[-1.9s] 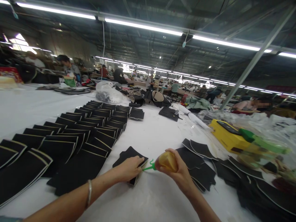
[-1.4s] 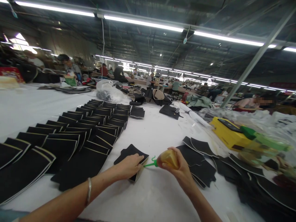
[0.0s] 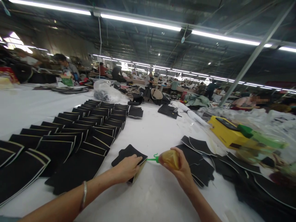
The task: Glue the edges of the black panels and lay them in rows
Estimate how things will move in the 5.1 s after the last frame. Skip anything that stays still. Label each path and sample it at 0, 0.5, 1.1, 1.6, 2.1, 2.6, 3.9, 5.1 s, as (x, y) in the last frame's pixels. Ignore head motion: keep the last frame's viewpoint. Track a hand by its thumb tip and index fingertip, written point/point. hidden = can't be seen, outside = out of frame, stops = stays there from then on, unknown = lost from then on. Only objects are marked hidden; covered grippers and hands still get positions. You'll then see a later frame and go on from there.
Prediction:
glue squeeze bottle with green nozzle: (169, 160) (172, 163) (225, 145) (229, 152) (232, 151) (236, 151) (183, 148) (164, 161)
small stack of black panels: (130, 160) (130, 160) (134, 156) (140, 117) (136, 114) (135, 117) stops
small stack of black panels: (190, 155) (190, 155) (190, 155) (190, 155) (190, 155) (197, 163) (129, 167) (125, 166)
left hand: (138, 165)/(144, 159) (138, 164)/(144, 159) (126, 157)/(125, 150) (136, 117)/(136, 118) (137, 113)/(136, 115) (193, 175)/(196, 155) (136, 182)/(136, 174) (134, 169)/(141, 161)
right hand: (164, 163)/(171, 150) (175, 160)/(172, 154) (226, 145)/(208, 134) (230, 154)/(217, 142) unknown

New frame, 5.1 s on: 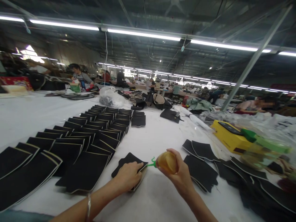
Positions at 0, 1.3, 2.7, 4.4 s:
glue squeeze bottle with green nozzle: (166, 163) (165, 173) (168, 171) hidden
small stack of black panels: (129, 168) (131, 169) (130, 169) (143, 122)
left hand: (138, 171)/(145, 164) (138, 175)/(143, 166) (138, 174)/(143, 166) (139, 122)/(139, 124)
right hand: (160, 167)/(168, 151) (162, 174)/(166, 159) (165, 174)/(169, 158) unknown

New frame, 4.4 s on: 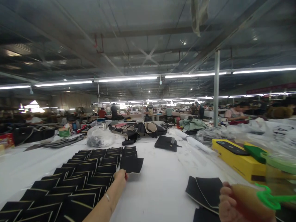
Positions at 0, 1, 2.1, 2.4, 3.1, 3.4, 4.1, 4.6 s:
glue squeeze bottle with green nozzle: hidden (266, 208) (209, 202) (207, 202) (203, 205) (202, 204) outside outside
small stack of black panels: (210, 190) hidden hidden outside outside outside outside outside

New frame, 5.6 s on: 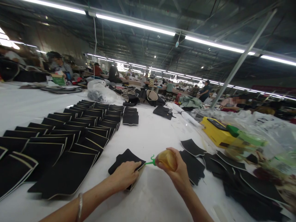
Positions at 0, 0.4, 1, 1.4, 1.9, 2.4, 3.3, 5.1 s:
glue squeeze bottle with green nozzle: (166, 160) (166, 165) (165, 171) (162, 179) (167, 170) (167, 168) (174, 174) (234, 159)
small stack of black panels: (127, 165) (127, 166) (127, 165) (127, 166) (127, 166) (127, 165) (127, 166) (131, 120)
left hand: (135, 171)/(143, 163) (136, 171)/(143, 164) (136, 170)/(142, 164) (136, 171)/(142, 164) (137, 170)/(143, 166) (136, 170)/(143, 165) (134, 171)/(141, 162) (187, 165)/(181, 155)
right hand: (159, 164)/(167, 151) (160, 168)/(166, 154) (160, 176)/(165, 160) (160, 182)/(164, 164) (164, 172)/(169, 158) (164, 170)/(169, 156) (177, 168)/(172, 165) (246, 161)/(222, 147)

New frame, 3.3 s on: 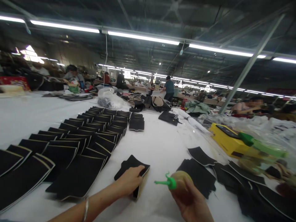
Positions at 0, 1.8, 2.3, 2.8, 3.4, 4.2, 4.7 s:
glue squeeze bottle with green nozzle: (180, 184) (246, 171) (239, 168) (220, 164) (213, 163) (170, 166) (161, 167)
small stack of black panels: (133, 173) (136, 126) stops
small stack of black panels: (198, 176) (202, 173) (175, 147) (143, 173) (140, 170) (129, 171) (127, 170)
left hand: (140, 178)/(147, 169) (195, 174)/(188, 163) (158, 152)/(165, 148) (128, 185)/(138, 174) (132, 185)/(135, 180) (138, 171)/(144, 172) (137, 172)/(142, 174)
right hand: (184, 177)/(178, 174) (261, 173)/(233, 157) (253, 171)/(230, 157) (232, 164)/(211, 154) (225, 162)/(204, 152) (163, 169)/(171, 155) (153, 170)/(161, 155)

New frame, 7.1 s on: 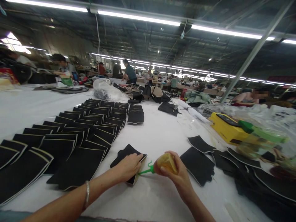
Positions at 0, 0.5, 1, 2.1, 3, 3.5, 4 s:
glue squeeze bottle with green nozzle: (165, 165) (169, 158) (168, 159) (199, 142) (200, 143) (200, 144) (197, 143)
small stack of black panels: (129, 161) (129, 161) (129, 161) (130, 163) (138, 119) (139, 123) (136, 120)
left hand: (141, 162)/(145, 158) (141, 162)/(146, 158) (141, 161)/(146, 158) (132, 158)/(134, 154) (134, 118)/(133, 120) (138, 126)/(137, 118) (138, 125)/(142, 122)
right hand: (161, 168)/(165, 155) (163, 161)/(169, 150) (164, 159)/(169, 149) (204, 142)/(196, 136) (205, 142)/(194, 136) (203, 142)/(195, 136) (201, 142)/(192, 137)

